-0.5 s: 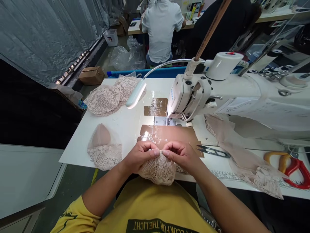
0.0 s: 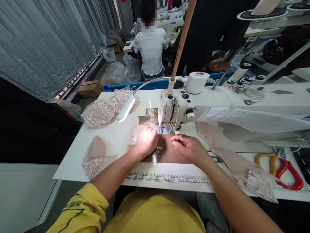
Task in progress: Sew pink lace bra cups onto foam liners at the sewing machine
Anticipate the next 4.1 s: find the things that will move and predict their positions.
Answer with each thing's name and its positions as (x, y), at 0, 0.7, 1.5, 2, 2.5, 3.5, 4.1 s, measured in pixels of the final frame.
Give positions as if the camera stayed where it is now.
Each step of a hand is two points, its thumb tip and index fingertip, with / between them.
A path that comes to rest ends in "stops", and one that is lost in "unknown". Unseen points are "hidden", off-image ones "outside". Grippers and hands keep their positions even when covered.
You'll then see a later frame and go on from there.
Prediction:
pink lace bra cup with foam liner: (142, 135) (149, 142) (148, 135) (142, 137) (134, 148) (99, 154) (91, 159)
pink lace bra cup with foam liner: (97, 157) (97, 157) (97, 157) (97, 157) (96, 167) (123, 179) (148, 189)
left hand: (156, 135)/(155, 141) (161, 139)/(164, 138) (158, 134)/(163, 131) (151, 140)/(153, 134) (80, 155)/(82, 159) (118, 160)/(116, 146) (132, 203)/(149, 178)
right hand: (174, 142)/(170, 143) (171, 142)/(162, 139) (170, 141)/(162, 137) (168, 140)/(162, 136) (163, 144)/(160, 139) unknown

